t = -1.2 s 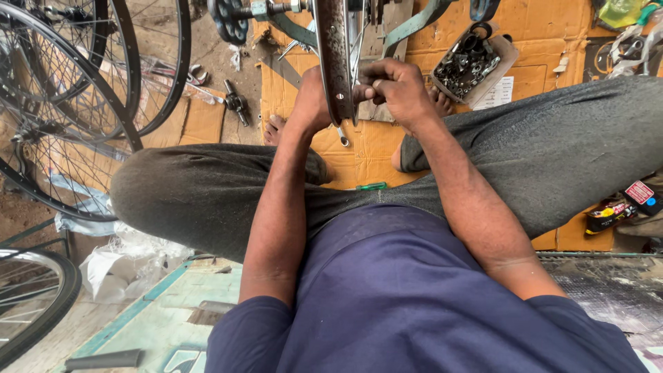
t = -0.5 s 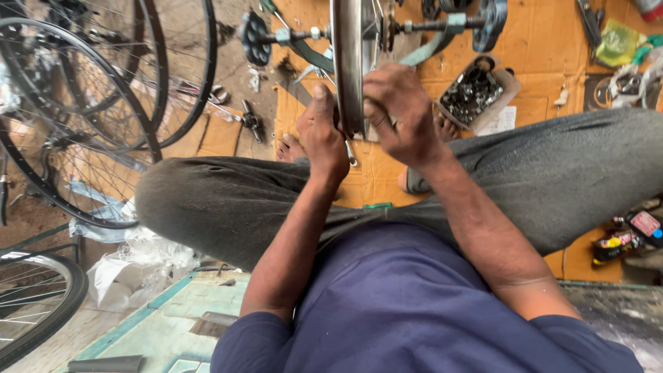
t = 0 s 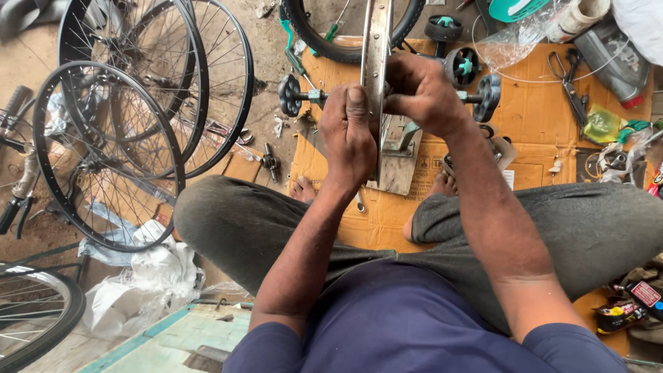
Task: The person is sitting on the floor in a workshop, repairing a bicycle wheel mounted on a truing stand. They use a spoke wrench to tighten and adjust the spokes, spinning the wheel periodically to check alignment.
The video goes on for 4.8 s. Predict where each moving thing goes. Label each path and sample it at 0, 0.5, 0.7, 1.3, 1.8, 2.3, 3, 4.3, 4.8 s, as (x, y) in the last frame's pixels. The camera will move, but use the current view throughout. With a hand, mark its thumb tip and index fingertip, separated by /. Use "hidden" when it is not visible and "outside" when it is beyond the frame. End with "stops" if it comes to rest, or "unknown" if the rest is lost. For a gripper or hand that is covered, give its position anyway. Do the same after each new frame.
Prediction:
silver spoked bicycle wheel: (375, 67) (380, 63) (381, 63) (381, 63) (379, 66) (380, 72) (381, 62) (383, 59) (387, 61)
left hand: (355, 87)/(369, 99) (377, 101)/(367, 87) (379, 103)/(370, 90) (374, 106)/(371, 89) (378, 103)/(369, 89) (380, 102)/(363, 71) (380, 105)/(366, 77) (383, 101)/(371, 76) (384, 105)/(373, 79)
right hand: (379, 103)/(375, 78) (382, 95)/(371, 80) (374, 94)/(365, 86) (395, 112)/(369, 94) (400, 72)/(399, 65) (382, 62)/(378, 49) (393, 73)/(384, 54) (393, 59)/(385, 43) (402, 63)/(384, 45)

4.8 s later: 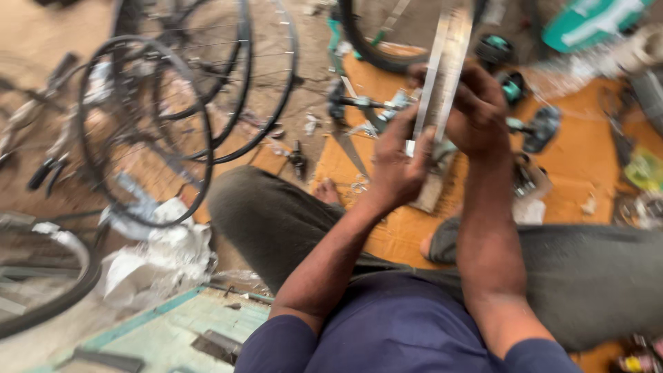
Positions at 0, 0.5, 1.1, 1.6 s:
silver spoked bicycle wheel: (443, 85) (434, 91) (430, 89) (435, 97)
left hand: (433, 129)/(426, 101) (429, 133)/(423, 109) (425, 127)/(419, 109) (412, 128)/(419, 114)
right hand: (459, 89)/(443, 68) (406, 84)/(406, 64) (435, 100)/(434, 93) (412, 84)/(408, 70)

